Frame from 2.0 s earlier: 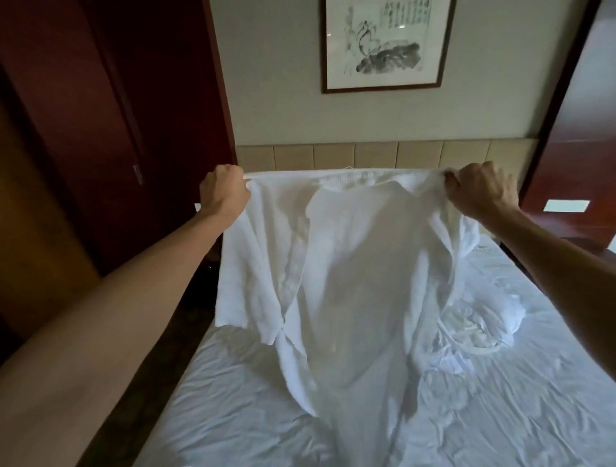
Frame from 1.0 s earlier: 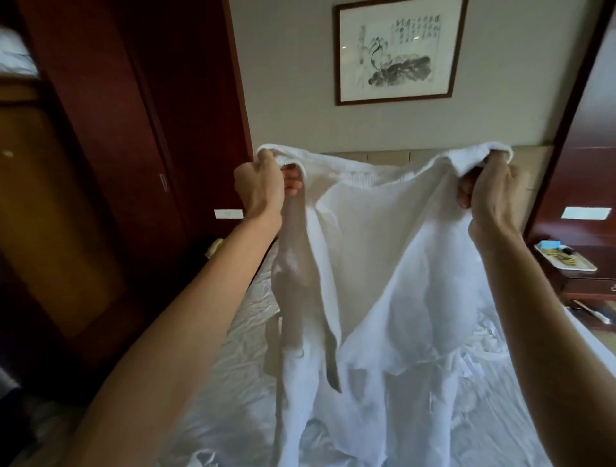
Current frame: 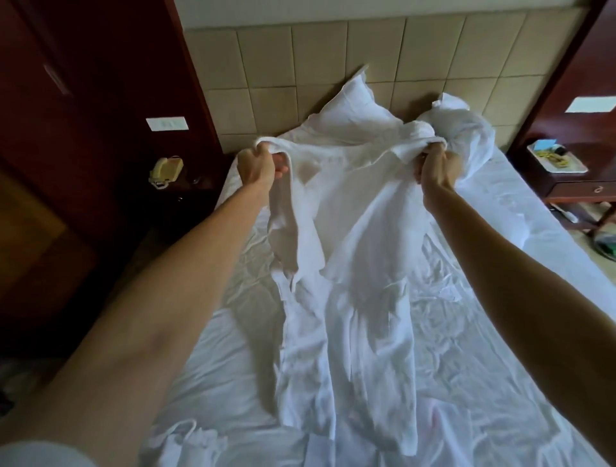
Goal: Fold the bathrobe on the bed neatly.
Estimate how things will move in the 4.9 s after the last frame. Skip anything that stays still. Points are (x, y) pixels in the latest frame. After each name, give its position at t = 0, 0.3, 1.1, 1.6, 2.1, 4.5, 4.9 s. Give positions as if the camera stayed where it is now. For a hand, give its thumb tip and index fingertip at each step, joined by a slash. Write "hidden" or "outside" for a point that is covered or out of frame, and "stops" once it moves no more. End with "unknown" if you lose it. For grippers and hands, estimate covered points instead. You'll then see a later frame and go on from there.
white bathrobe: (348, 279) (345, 300) (340, 339) (342, 341) (345, 338) (387, 390) (387, 385)
left hand: (261, 148)/(276, 159) (272, 224)/(281, 228) (287, 388)/(289, 392) (302, 314)/(278, 319) (312, 312)/(305, 312) (357, 382)/(362, 381) (367, 358)/(353, 373)
right hand: (436, 148)/(420, 161) (413, 223)/(406, 227) (408, 406)/(408, 403) (261, 368)/(301, 346) (304, 358)/(312, 349) (410, 403)/(405, 388) (433, 395)/(410, 378)

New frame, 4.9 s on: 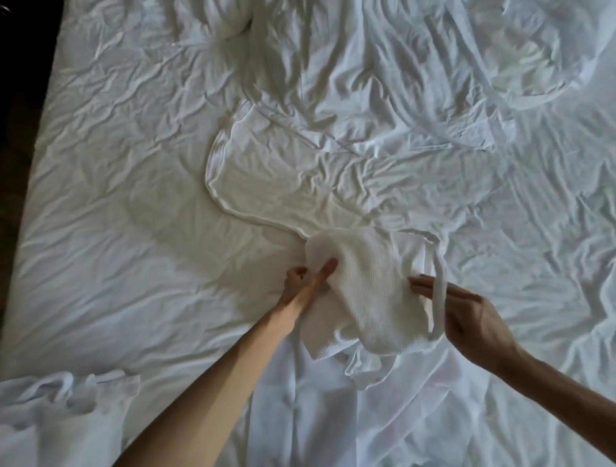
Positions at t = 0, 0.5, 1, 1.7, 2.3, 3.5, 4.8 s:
white bathrobe: (371, 294) (369, 293) (373, 295) (377, 297) (346, 287) (342, 259) hidden
left hand: (336, 257)/(318, 273) (359, 265)/(330, 270) (354, 254)/(357, 274) (376, 274)/(349, 261) (343, 261)/(327, 258) (326, 227)/(320, 219) unknown
right hand: (448, 307)/(410, 284) (367, 256)/(380, 255) (374, 285)/(416, 260) (388, 294)/(412, 262) (353, 275)/(389, 250) (353, 239)/(373, 232) unknown

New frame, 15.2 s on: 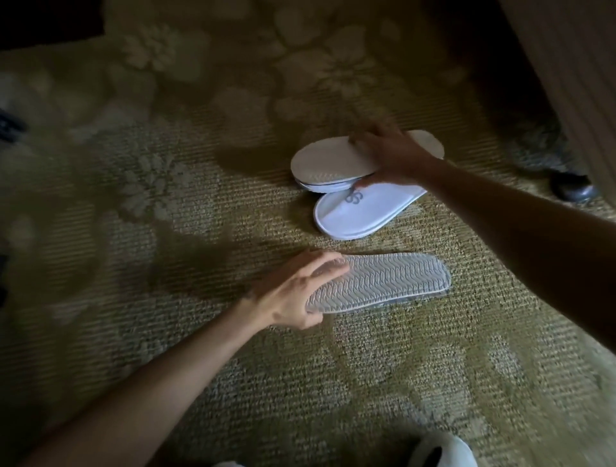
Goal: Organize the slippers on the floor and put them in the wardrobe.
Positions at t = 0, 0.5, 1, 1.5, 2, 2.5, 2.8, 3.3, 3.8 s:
white slipper with grey trim: (373, 282) (312, 255) (252, 313) (238, 305) (249, 297) (248, 297) (247, 295) (253, 302) (253, 302)
white slipper with grey trim: (364, 158) (337, 160) (313, 261) (290, 269) (295, 271) (192, 335) (187, 345) stops
all-white slipper with logo: (325, 188) (325, 188) (325, 188) (325, 188) (325, 188) (325, 188) (325, 188) (325, 188) (373, 169)
left hand: (320, 313)/(350, 267) (268, 222)/(262, 216) (234, 238)/(233, 237) (210, 236)/(209, 238) (212, 223)/(207, 223) (158, 270)/(156, 268) (153, 283)/(145, 281) (308, 220)/(289, 209) (328, 230)/(322, 211)
right hand: (356, 189)/(353, 140) (351, 167)/(358, 172) (312, 240)/(314, 236) (293, 250)/(295, 235) (298, 248)/(302, 232) (237, 274)/(259, 250) (234, 286)/(255, 248) (354, 177)/(368, 154) (369, 192)/(385, 155)

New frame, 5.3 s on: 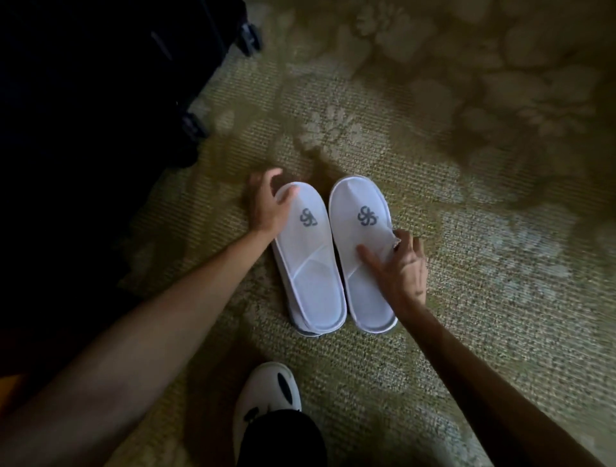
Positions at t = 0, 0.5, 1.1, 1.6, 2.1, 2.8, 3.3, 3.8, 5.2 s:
white slipper with grey trim: hidden (383, 328) hidden hidden hidden outside outside outside outside
white slipper with grey trim: (300, 325) (323, 323) hidden hidden hidden outside outside outside outside
all-white slipper with logo: (366, 254) (387, 243) hidden hidden hidden outside outside outside hidden
all-white slipper with logo: (310, 258) (323, 235) hidden hidden hidden outside outside outside hidden
left hand: (297, 192)/(282, 183) (323, 223)/(317, 234) unknown
right hand: (360, 248)/(391, 241) (375, 225)/(384, 235) unknown

